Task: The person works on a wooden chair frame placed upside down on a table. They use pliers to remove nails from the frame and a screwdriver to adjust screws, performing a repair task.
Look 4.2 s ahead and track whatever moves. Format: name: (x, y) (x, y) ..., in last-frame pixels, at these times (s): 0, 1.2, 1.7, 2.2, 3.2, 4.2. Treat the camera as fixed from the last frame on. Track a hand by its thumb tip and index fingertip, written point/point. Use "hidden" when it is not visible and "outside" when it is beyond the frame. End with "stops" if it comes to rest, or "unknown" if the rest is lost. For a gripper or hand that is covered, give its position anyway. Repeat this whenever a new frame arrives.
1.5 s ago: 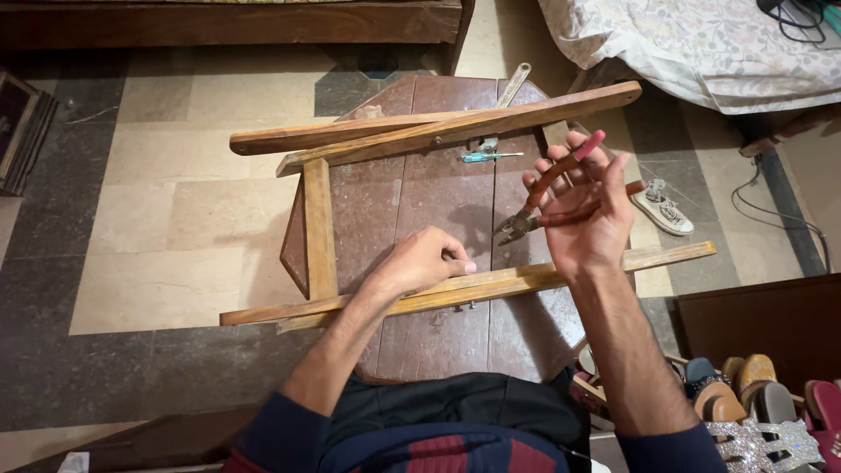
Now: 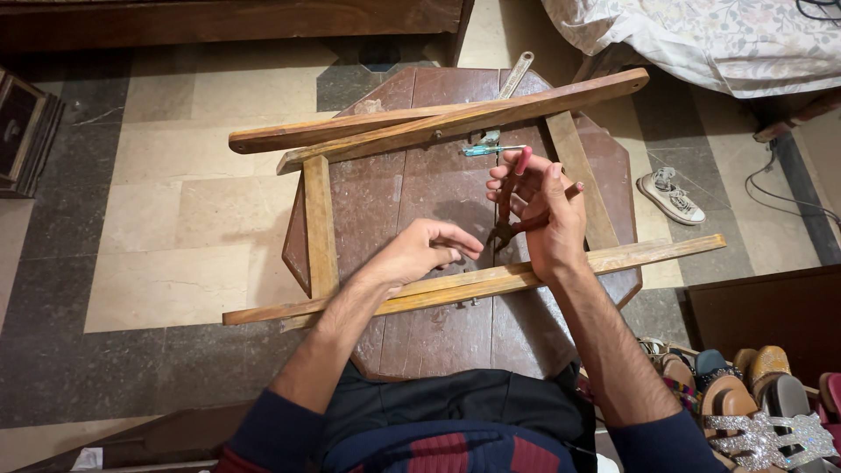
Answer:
red-handled pliers: (518, 210) (518, 210) (518, 210) (517, 209) (568, 183) (589, 210)
wooden folding chair frame: (453, 208) (453, 208) (453, 208) (453, 208) (463, 177) (465, 182)
left hand: (457, 260)/(476, 251) (461, 250)/(457, 267) (472, 265)/(476, 268) (462, 237)/(455, 239) (476, 207)/(463, 202) (474, 181)/(480, 172)
right hand: (561, 163)/(512, 157) (561, 163)/(511, 157) (561, 161)/(512, 156) (558, 161)/(511, 155) (626, 160)/(597, 117) (673, 198)/(640, 162)

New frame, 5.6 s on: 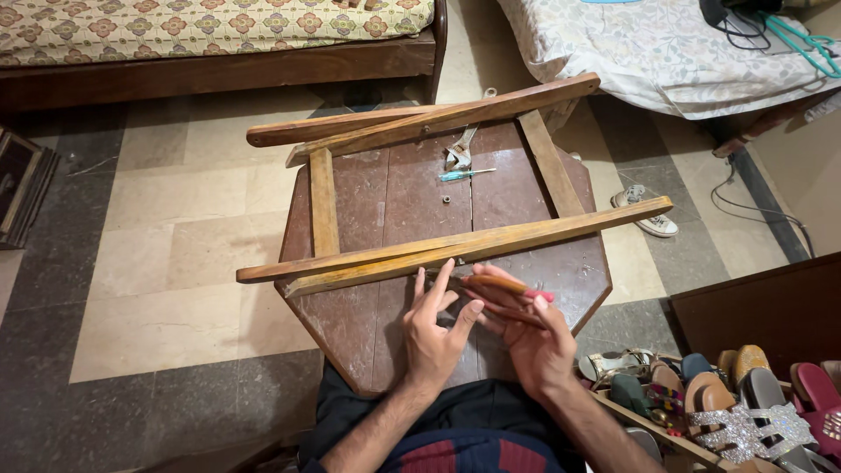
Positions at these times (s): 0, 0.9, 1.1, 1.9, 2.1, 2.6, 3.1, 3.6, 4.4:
red-handled pliers: (497, 290) (485, 291) (482, 290) (526, 243) (502, 186) (448, 151) (426, 179) (437, 181) (450, 149)
silver adjustable wrench: (467, 139) (467, 139) (467, 139) (467, 139) (467, 139) (467, 139) (453, 148) (438, 199) (446, 202)
small turquoise screwdriver: (464, 173) (464, 173) (464, 173) (464, 173) (464, 173) (465, 185) (466, 197) (467, 210) (470, 200)
left hand: (481, 303)/(449, 260) (499, 327)/(473, 264) (485, 320)/(463, 265) (443, 270)/(431, 236) (441, 269)/(435, 235) (442, 267)/(435, 235) (440, 265)/(432, 232) (442, 266)/(432, 233) (443, 260)/(433, 226)
right hand: (539, 296)/(491, 268) (515, 321)/(487, 321) (519, 309)/(487, 324) (521, 287)/(511, 290) (499, 222)/(491, 209) (470, 166)/(451, 157) (433, 191)/(440, 189) (454, 193)/(443, 181) (449, 172)/(455, 159)

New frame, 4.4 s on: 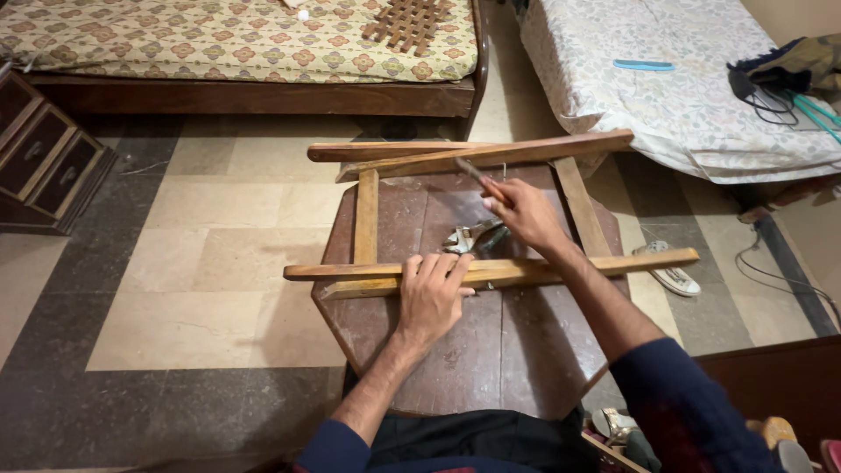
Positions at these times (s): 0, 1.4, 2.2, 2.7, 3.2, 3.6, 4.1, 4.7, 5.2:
red-handled pliers: (486, 185) (502, 316) (505, 309) (506, 302) (503, 303) (503, 307) (504, 315) (513, 316) (502, 314)
wooden folding chair frame: (473, 218) (480, 201) stops
left hand: (474, 287)/(469, 253) (478, 273)/(478, 237) (478, 272)/(479, 238) (479, 272)/(479, 236) (481, 276)/(483, 237) (497, 308)/(523, 280) (497, 299)/(510, 297) (501, 289)/(514, 290) (489, 296)/(514, 286)
right hand: (484, 206)/(490, 195) (507, 319)/(489, 337) (495, 326)/(490, 307) (495, 338)/(522, 299) (487, 333)/(519, 303) (487, 334)/(533, 286) (486, 338)/(528, 297) (545, 319)/(493, 321) (490, 342)/(515, 310)

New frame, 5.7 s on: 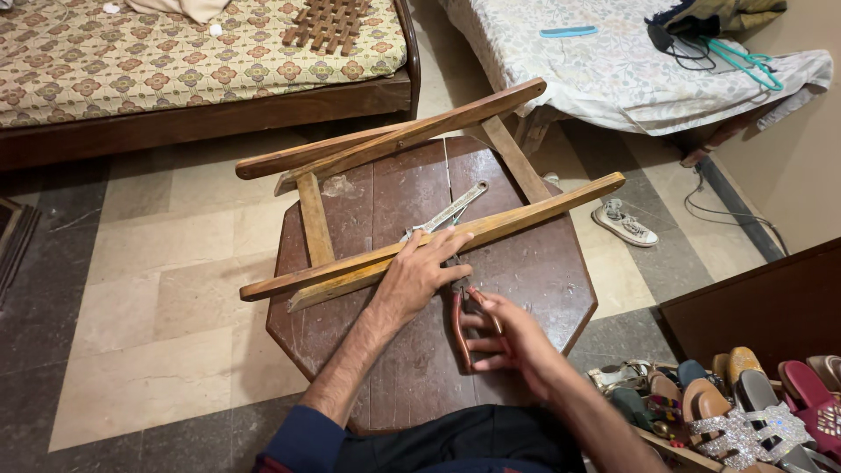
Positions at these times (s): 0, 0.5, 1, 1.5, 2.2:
left hand: (449, 270)/(465, 269) (455, 272)/(469, 264) (438, 277)/(471, 262) (448, 269)/(464, 262) (440, 280)/(446, 257)
right hand: (486, 302)/(467, 297) (507, 295)/(456, 307) (465, 337)/(488, 289) (492, 304)/(469, 293) (456, 332)/(477, 288)

